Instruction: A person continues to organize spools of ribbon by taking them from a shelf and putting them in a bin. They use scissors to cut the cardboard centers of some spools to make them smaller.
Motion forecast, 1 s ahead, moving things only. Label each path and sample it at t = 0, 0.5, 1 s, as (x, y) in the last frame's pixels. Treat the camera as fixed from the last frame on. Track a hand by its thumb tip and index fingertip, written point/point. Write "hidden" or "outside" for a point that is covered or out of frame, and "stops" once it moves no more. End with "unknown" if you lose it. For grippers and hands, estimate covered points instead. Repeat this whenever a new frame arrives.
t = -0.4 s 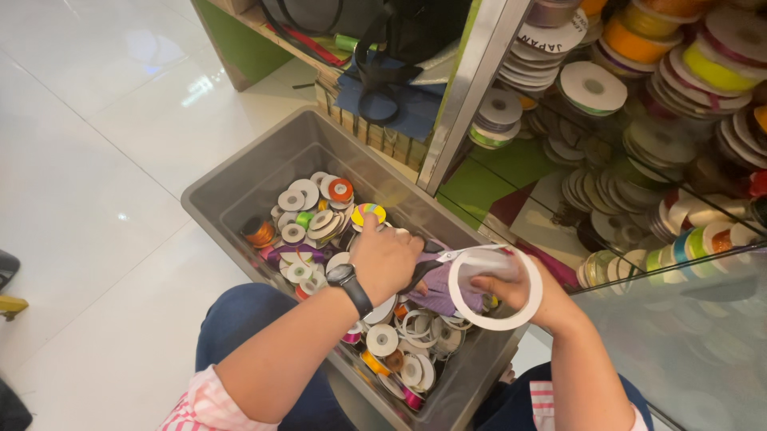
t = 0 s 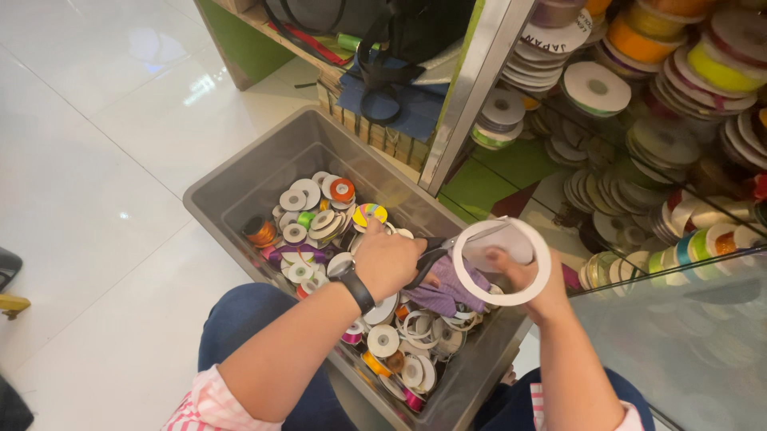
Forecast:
white tape roll: (501, 261) (498, 271) (501, 286)
left hand: (418, 275)/(415, 269) (415, 265)/(425, 256) (416, 260)/(420, 261)
right hand: (471, 258)/(487, 246) (476, 262)/(484, 258) (478, 272)/(486, 264)

